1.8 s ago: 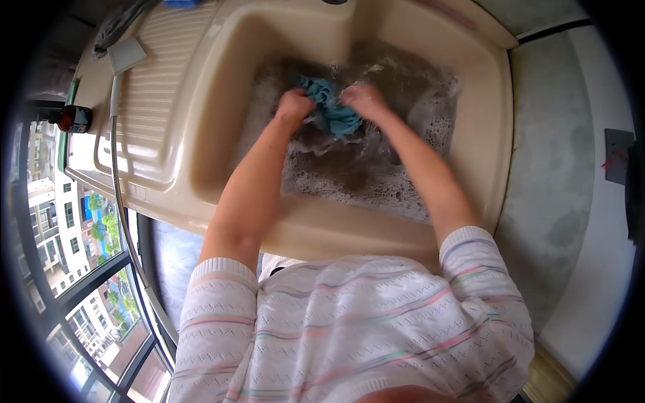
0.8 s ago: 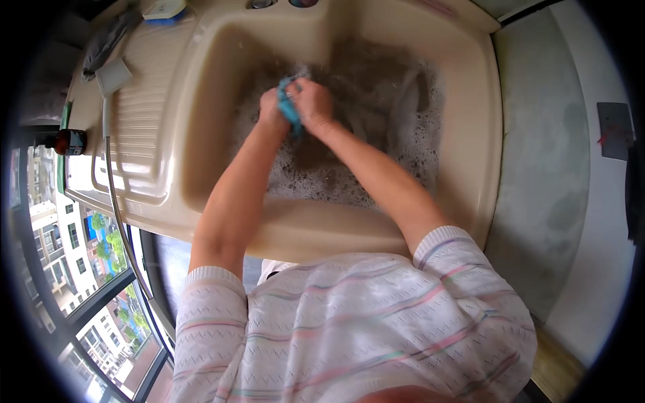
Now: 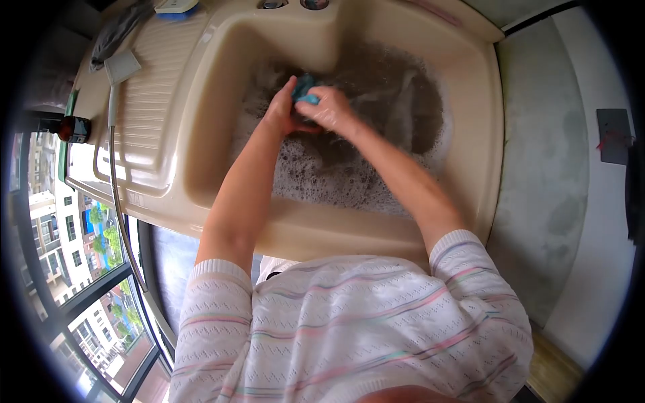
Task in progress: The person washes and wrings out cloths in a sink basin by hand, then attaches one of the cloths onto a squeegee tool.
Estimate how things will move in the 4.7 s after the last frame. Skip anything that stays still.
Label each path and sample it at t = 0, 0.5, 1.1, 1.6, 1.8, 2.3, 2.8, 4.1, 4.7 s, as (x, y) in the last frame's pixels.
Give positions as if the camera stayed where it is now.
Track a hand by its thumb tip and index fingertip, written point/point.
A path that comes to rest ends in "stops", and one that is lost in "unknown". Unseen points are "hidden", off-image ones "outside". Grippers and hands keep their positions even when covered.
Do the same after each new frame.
teal cloth: (304, 91) (335, 99) (346, 117) (338, 128) (342, 126) (331, 133) (342, 121) (355, 111) (338, 94)
left hand: (297, 79)/(309, 91) (294, 79)/(293, 82) (301, 90)/(294, 95) (293, 83)/(303, 77) (284, 83)/(293, 77) (283, 100)/(293, 93) (276, 88)/(284, 79) (333, 96)/(334, 97) (319, 78)/(320, 80)
right hand: (305, 105)/(312, 102) (374, 87)/(377, 91) (401, 152)/(399, 147) (378, 127)/(378, 123) (405, 114)/(403, 110) (350, 134)/(352, 128) (403, 85)/(400, 84) (380, 99)/(381, 100) (354, 81)/(364, 84)

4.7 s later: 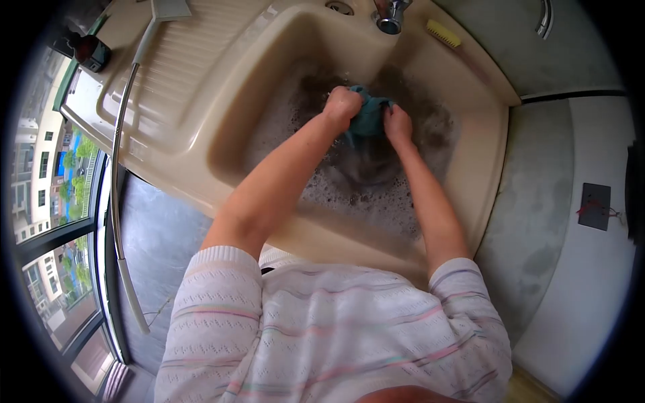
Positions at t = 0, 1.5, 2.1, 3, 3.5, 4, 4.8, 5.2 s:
teal cloth: (369, 113) (358, 105) (375, 105) (355, 119) (379, 100) (382, 104) (404, 118) (368, 100)
left hand: (361, 93)/(359, 95) (355, 86)/(359, 91) (364, 97)/(363, 115) (364, 99)/(376, 117) (370, 78)/(388, 80) (401, 104)/(397, 101) (415, 117)/(416, 117) (380, 123)/(360, 110)
right hand: (385, 106)/(391, 111) (359, 85)/(364, 90) (376, 105)/(381, 112) (353, 121)/(356, 117) (402, 87)/(380, 81) (383, 60)/(378, 67) (418, 62)/(406, 71) (372, 68)/(372, 79)

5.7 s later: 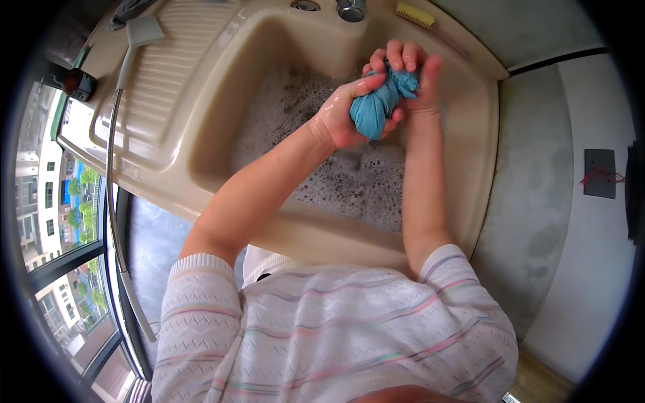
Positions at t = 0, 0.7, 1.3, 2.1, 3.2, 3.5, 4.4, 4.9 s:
teal cloth: (379, 101) (374, 103) (396, 127) (181, 24) (143, 69) stops
white cloth with blue stripes: hidden hidden hidden (346, 179) (360, 148) (358, 121) (347, 111) (347, 137)
left hand: (380, 77)/(399, 92) (386, 120)/(374, 115) (410, 143)/(408, 133) (179, 49)/(166, 35) (356, 113)/(357, 113) (325, 102)/(322, 94) (256, 35)/(275, 23) (258, 140)/(273, 140)
right hand: (435, 53)/(403, 59) (391, 55)/(377, 67) (410, 66)/(403, 63) (340, 161)/(341, 146) (363, 131)/(366, 125) (372, 150)/(383, 137) (461, 142)/(456, 140) (412, 172)/(403, 167)

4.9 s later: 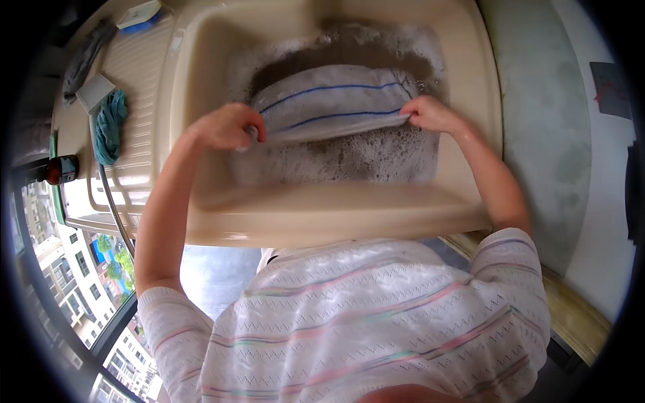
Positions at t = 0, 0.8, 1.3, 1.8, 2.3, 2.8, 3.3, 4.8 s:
white cloth with blue stripes: (333, 103) (324, 96) (314, 105) (334, 91) (325, 112) (319, 95) (336, 99) (325, 78)
left hand: (243, 142)/(257, 135) (310, 70)/(325, 76) (305, 71)/(313, 73) (277, 77)/(273, 74) (301, 65)/(314, 76) (305, 58)/(310, 59) (300, 108)/(295, 94) (311, 47)/(313, 41)
right hand: (414, 116)/(402, 113) (323, 96)/(327, 91) (303, 74)/(311, 70) (386, 62)/(388, 68) (315, 78)/(318, 78) (334, 42)/(340, 53) (370, 91)/(375, 87) (339, 55)/(343, 62)

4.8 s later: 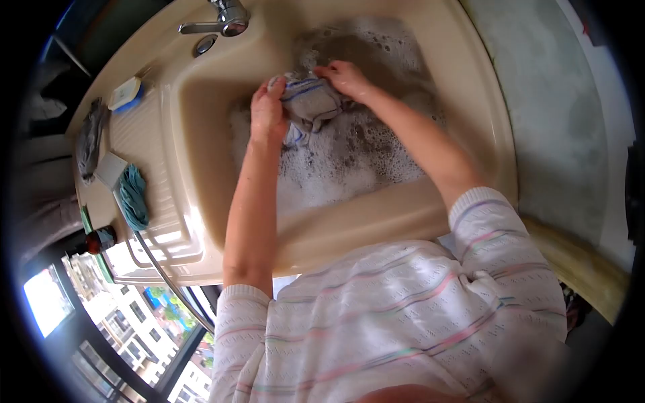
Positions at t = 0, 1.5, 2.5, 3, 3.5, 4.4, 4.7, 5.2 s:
white cloth with blue stripes: (308, 103) (302, 105) (315, 108) (316, 102) (309, 122) (310, 102) (269, 121) (309, 102)
left hand: (282, 81)/(282, 74) (275, 96)/(274, 88) (266, 81)/(279, 79) (274, 95)/(283, 95) (286, 99)/(298, 94) (274, 104)/(273, 97) (268, 96)/(283, 92) (265, 95)/(267, 92)
right hand: (315, 76)/(323, 80) (343, 96)/(343, 88) (316, 65)/(328, 66) (347, 68)/(350, 66) (275, 85)/(280, 84) (347, 65)/(348, 62) (261, 132)/(264, 117) (342, 58)/(354, 50)

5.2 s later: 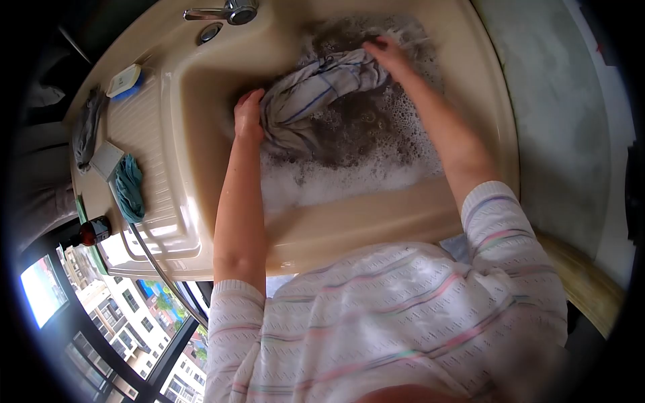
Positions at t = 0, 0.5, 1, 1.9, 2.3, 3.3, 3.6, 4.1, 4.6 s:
white cloth with blue stripes: (314, 97) (300, 109) (310, 109) (310, 117) (317, 101) (322, 105) (322, 121) (308, 120) (320, 107)
left hand: (270, 87)/(272, 84) (272, 80)/(293, 80) (287, 82)/(286, 81) (275, 81)/(281, 79) (304, 122)/(295, 103) (267, 112)/(264, 104) (283, 115)/(276, 106) (284, 93)/(292, 91) (285, 83)/(289, 83)
right hand: (351, 54)/(363, 46) (301, 87)/(305, 80) (328, 58)/(336, 52) (301, 71)/(312, 67) (338, 88)/(335, 60) (367, 86)/(364, 63) (353, 106)/(346, 92) (276, 101)/(282, 99) (318, 66)/(326, 68)

